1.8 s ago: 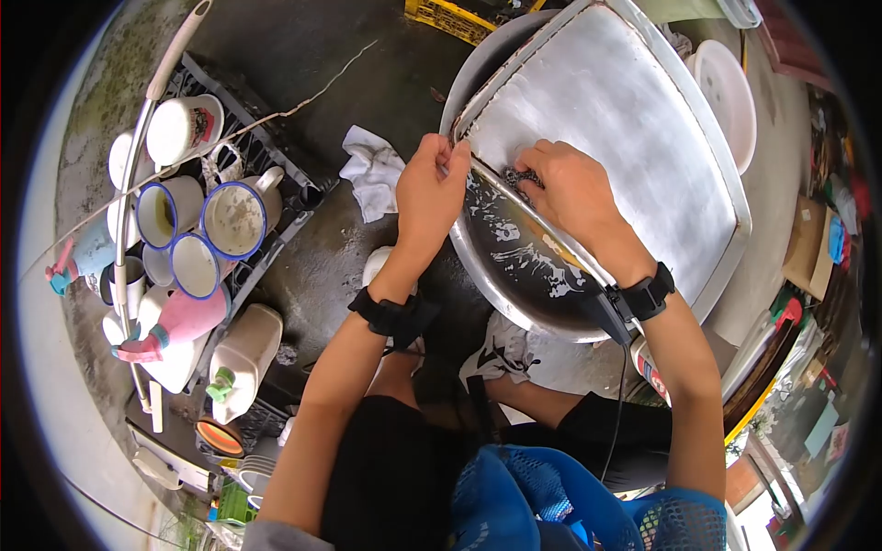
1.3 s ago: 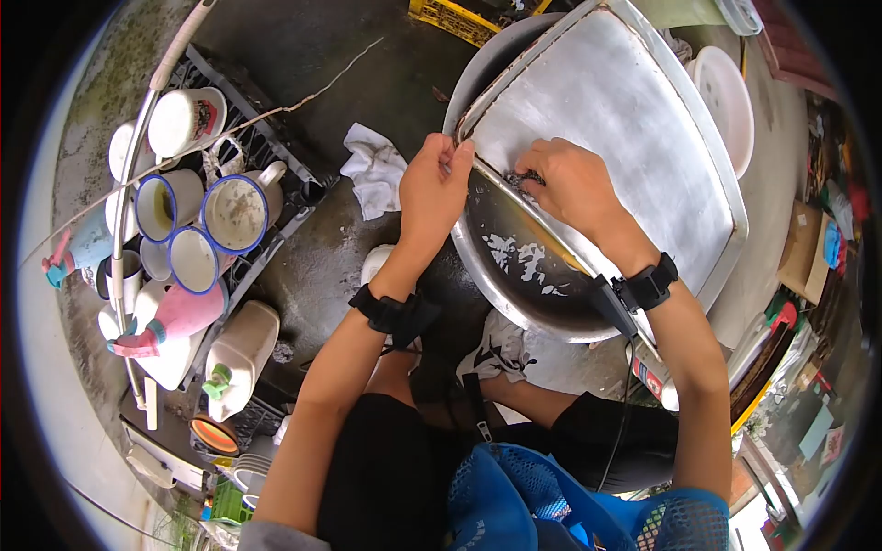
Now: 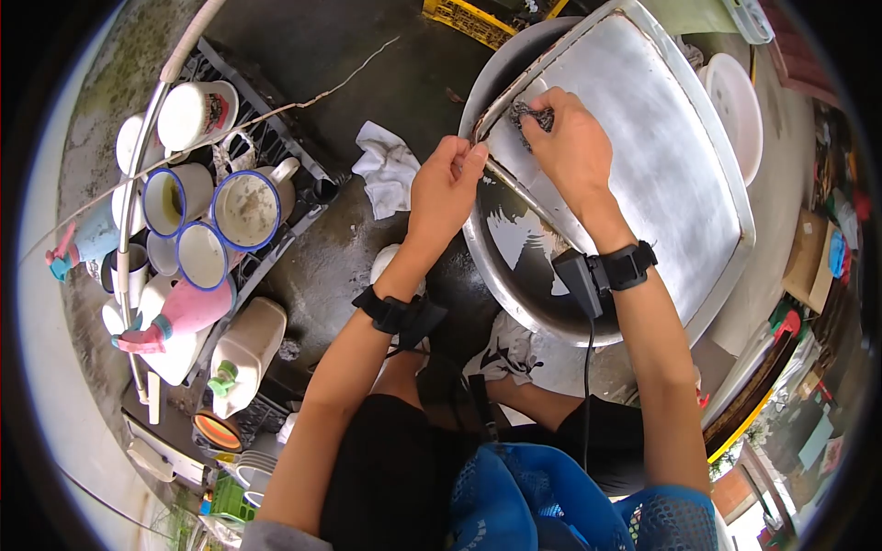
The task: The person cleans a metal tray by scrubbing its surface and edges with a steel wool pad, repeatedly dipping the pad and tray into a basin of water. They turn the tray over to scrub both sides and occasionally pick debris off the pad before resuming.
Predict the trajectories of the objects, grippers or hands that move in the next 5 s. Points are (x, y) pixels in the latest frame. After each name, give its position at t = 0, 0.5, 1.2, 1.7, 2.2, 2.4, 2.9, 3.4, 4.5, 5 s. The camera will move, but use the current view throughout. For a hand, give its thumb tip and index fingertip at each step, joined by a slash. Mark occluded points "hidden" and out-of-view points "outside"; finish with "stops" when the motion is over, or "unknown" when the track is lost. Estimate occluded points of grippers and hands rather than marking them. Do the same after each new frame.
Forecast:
large rectangular metal tray: (634, 163) (632, 172) (636, 184) (666, 184) (637, 176) (640, 177) (697, 176) (728, 186) (602, 134) (662, 173)
steel wool pad: (533, 118) (528, 264) (531, 256) (499, 185) (461, 133) (464, 135) (499, 169) (531, 210) (420, 142) (461, 150)
left hand: (482, 151)/(475, 163) (482, 149)/(476, 160) (492, 176)/(476, 184) (489, 132)/(499, 144) (487, 138)/(469, 122) (480, 144)/(469, 127) (518, 187)/(499, 169) (544, 182)/(546, 192) (445, 67)/(408, 88) (477, 105)/(467, 115)
right hand: (531, 119)/(540, 109) (522, 266)/(534, 248) (518, 256)/(528, 243) (643, 200)/(666, 156) (711, 295)/(721, 305) (726, 300)/(729, 306) (789, 318)/(789, 325) (817, 341)/(818, 347) (692, 294)/(687, 304) (754, 324)/(750, 334)

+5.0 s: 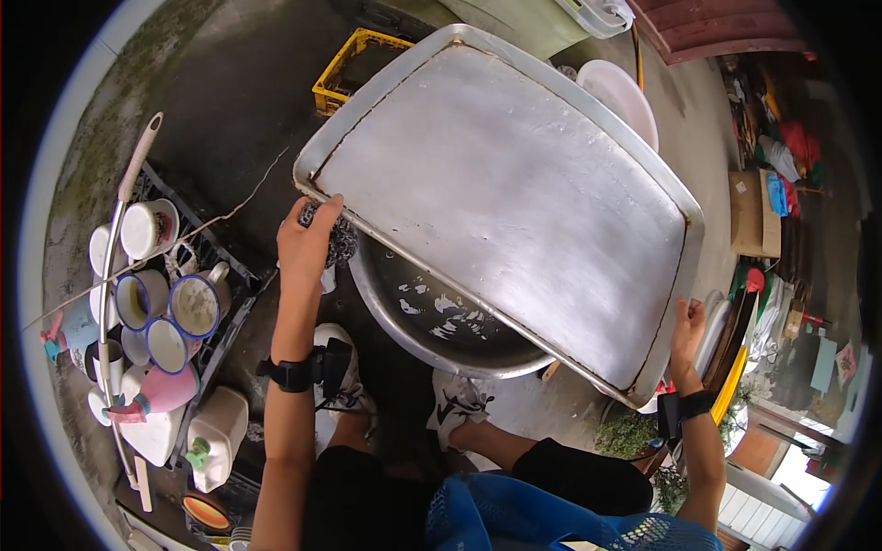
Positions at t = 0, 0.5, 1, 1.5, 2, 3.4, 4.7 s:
large rectangular metal tray: (513, 200) (536, 182) (554, 101) (550, 82) (544, 76) (492, 215) (497, 211)
steel wool pad: (332, 236) (321, 213) (333, 181) (342, 181) (336, 188) (328, 283) (431, 228)
left hand: (335, 198)/(333, 207) (324, 181)/(328, 185) (337, 159)/(343, 165) (345, 159)/(347, 167) (339, 162)/(344, 170) (349, 261)/(331, 256) (389, 240)/(384, 207)
right hand: (681, 297)/(682, 308) (733, 282)/(731, 289) (790, 249)/(788, 245) (823, 276)/(828, 278) (798, 260)/(802, 263) (640, 276)/(651, 261) (454, 226)/(449, 211)

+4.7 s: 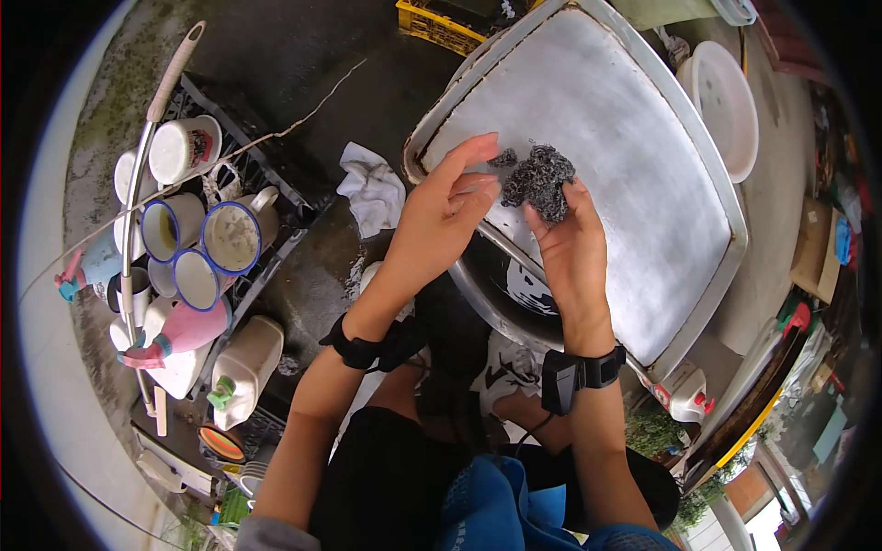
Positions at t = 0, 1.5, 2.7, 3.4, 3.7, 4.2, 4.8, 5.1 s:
large rectangular metal tray: (599, 172) (599, 172) (599, 172) (599, 172) (599, 172) (599, 172) (611, 191) (620, 198)
steel wool pad: (540, 182) (561, 256) (529, 255) (489, 219) (443, 192) (387, 133) (465, 115) (509, 79)
small scrap of steel wool: (503, 158) hidden (319, 274) stops
left hand: (492, 188)/(490, 146) (298, 242)/(290, 233) (494, 242)/(501, 228) (419, 174)/(413, 155) (451, 203)/(440, 163) (386, 121)/(391, 97) (452, 126)/(477, 106) (486, 87)/(512, 75)
right hand: (570, 186)/(563, 166) (587, 252)/(557, 224) (522, 267)/(538, 246) (473, 225)/(494, 194) (474, 199)/(471, 177) (528, 196)/(476, 192) (496, 185)/(468, 180) (498, 187)/(473, 181)

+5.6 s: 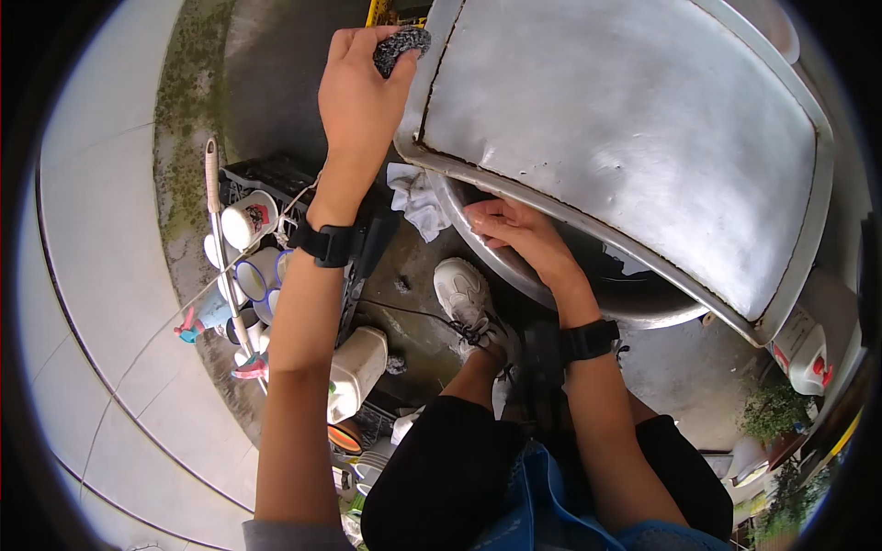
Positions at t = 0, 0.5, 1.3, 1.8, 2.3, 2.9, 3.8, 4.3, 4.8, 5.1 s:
large rectangular metal tray: (627, 131) (627, 131) (627, 131) (627, 131) (652, 113) (645, 125) (653, 125) (720, 117) (701, 124) (653, 122)
steel wool pad: (400, 50) (356, 212) (384, 246) (411, 218) (510, 134) (531, 93) (422, 137) (504, 121) (469, 124) (393, 147)
left hand: (411, 60)/(395, 40) (367, 208)/(353, 195) (385, 237)/(382, 219) (417, 208)/(412, 188) (519, 140)/(503, 118) (541, 103)/(530, 86) (426, 121)/(423, 119) (512, 103)/(501, 99) (471, 105)/(475, 107) (397, 126)/(400, 126)
right hand: (489, 203)/(477, 205) (522, 214)/(530, 221) (619, 235)/(608, 240) unknown

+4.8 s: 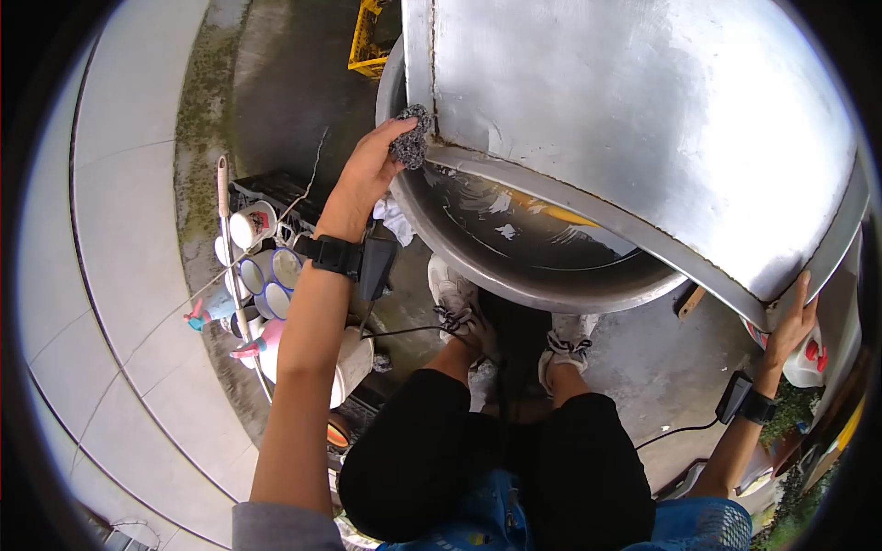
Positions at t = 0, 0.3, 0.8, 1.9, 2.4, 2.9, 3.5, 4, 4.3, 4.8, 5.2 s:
large rectangular metal tray: (641, 110) (595, 117) (569, 137) (569, 143) (571, 149) (570, 150) (572, 153) (573, 145) stops
steel wool pad: (411, 136) (351, 159) (332, 171) (380, 184) (371, 179) (373, 178) (376, 174) (372, 164) (370, 183) stops
left hand: (409, 121)/(416, 122) (352, 142)/(356, 142) (337, 162)/(340, 157) (368, 203)/(387, 173) (357, 181)/(379, 171) (360, 180)/(378, 171) (368, 174)/(380, 166) (363, 170)/(378, 160) (364, 185)/(376, 173) stops
right hand: (806, 276)/(805, 268) (776, 254)/(775, 247) (759, 240)/(776, 233) (491, 236)/(482, 208) (462, 224)/(451, 203) (465, 226)/(454, 202) (465, 223)/(458, 203) (466, 224)/(455, 203) stops

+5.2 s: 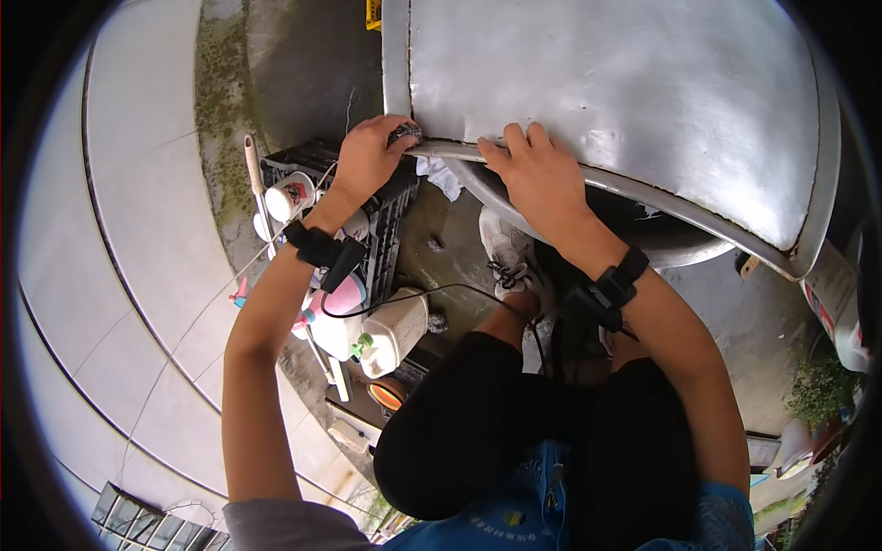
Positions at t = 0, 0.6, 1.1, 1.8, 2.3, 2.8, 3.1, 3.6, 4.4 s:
large rectangular metal tray: (615, 83) (612, 81) (612, 80) (613, 81) (614, 81) (612, 83) (614, 83) (606, 77) (599, 46)
steel wool pad: (405, 134) (376, 114) (399, 117) (403, 133) (396, 136) (391, 126) (413, 134) (382, 152) (394, 156)
left hand: (402, 138)/(408, 124) (382, 121)/(385, 105) (390, 128)/(400, 111) (400, 139)/(404, 122) (398, 132)/(402, 114) (395, 128)/(397, 112) (403, 136)/(413, 121) (379, 132)/(378, 124) (387, 136)/(392, 127)
right hand: (513, 170)/(495, 144) (511, 169)/(493, 143) (511, 167)/(493, 141) (513, 169)/(492, 140) (514, 166)/(492, 139) (512, 166)/(492, 140) (512, 166)/(492, 139) (550, 145)/(542, 107) (826, 167)/(823, 168)

